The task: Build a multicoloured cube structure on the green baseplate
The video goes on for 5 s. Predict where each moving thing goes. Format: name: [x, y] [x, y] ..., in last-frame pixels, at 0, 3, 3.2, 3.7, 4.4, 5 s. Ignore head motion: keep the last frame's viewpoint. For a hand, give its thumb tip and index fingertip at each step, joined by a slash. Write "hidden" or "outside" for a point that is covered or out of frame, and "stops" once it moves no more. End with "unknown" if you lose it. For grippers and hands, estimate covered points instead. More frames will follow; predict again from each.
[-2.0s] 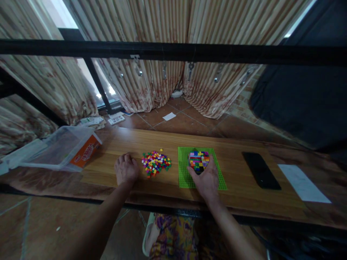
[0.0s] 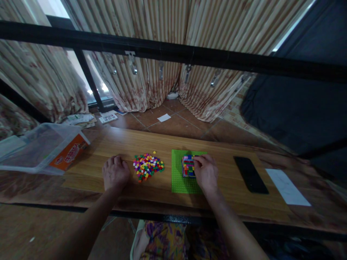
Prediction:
right hand: [196, 159]/[192, 160] [129, 227]/[126, 232] [156, 184]/[151, 185] [151, 179]/[149, 182] [167, 183]/[164, 183] [198, 161]/[194, 161]

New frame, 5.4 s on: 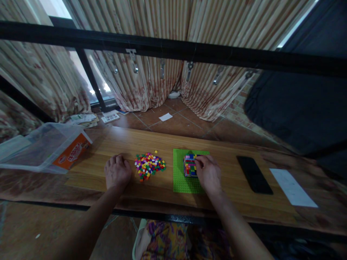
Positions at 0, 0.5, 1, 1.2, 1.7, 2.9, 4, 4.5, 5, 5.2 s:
right hand: [198, 160]/[194, 161] [198, 163]/[196, 161] [197, 166]/[196, 161] [197, 166]/[197, 159] [171, 206]/[164, 204] [167, 176]/[164, 177] [206, 163]/[205, 163] [204, 162]/[203, 163] [204, 164]/[206, 159] [202, 163]/[205, 159]

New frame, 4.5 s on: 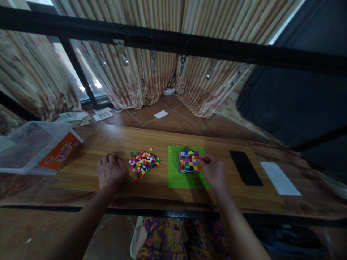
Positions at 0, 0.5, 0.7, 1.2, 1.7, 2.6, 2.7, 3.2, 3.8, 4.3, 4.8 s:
right hand: [198, 158]/[198, 159] [199, 160]/[201, 155] [197, 159]/[199, 155] [199, 154]/[199, 156] [195, 154]/[196, 155] [198, 158]/[198, 156] [189, 167]/[200, 155] [180, 168]/[200, 157] [155, 170]/[154, 172] [157, 171]/[153, 172] [200, 168]/[198, 167]

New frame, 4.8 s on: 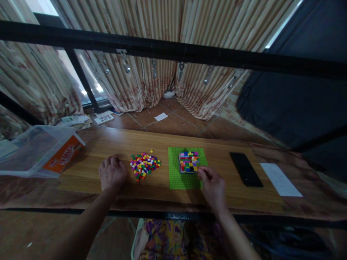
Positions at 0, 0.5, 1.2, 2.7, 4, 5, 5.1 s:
right hand: [200, 169]/[198, 169] [200, 160]/[199, 162] [197, 159]/[198, 163] [161, 167]/[155, 169] [163, 168]/[157, 167] [202, 160]/[198, 157] [199, 160]/[194, 156]

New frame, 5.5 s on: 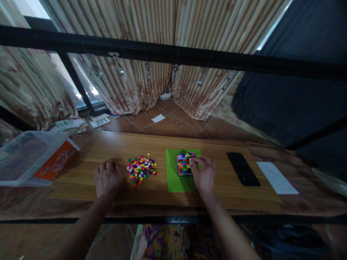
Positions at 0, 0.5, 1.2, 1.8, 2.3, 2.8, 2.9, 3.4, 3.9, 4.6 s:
right hand: [194, 160]/[191, 160] [195, 161]/[194, 160] [195, 159]/[198, 159] [193, 158]/[195, 158] [171, 172]/[167, 170] [156, 171]/[151, 172] [155, 171]/[151, 173] [185, 171]/[180, 169] [196, 163]/[193, 162] [197, 163]/[193, 164]

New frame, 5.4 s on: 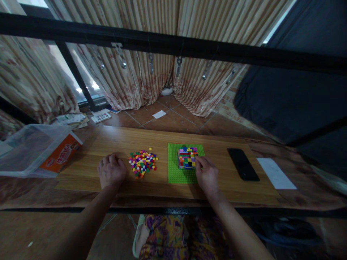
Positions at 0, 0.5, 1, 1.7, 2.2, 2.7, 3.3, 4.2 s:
right hand: [198, 160]/[193, 159] [202, 160]/[198, 156] [195, 151]/[194, 154] [198, 151]/[195, 157] [182, 162]/[180, 159] [147, 175]/[144, 173] [148, 175]/[141, 174] [148, 177]/[146, 178]

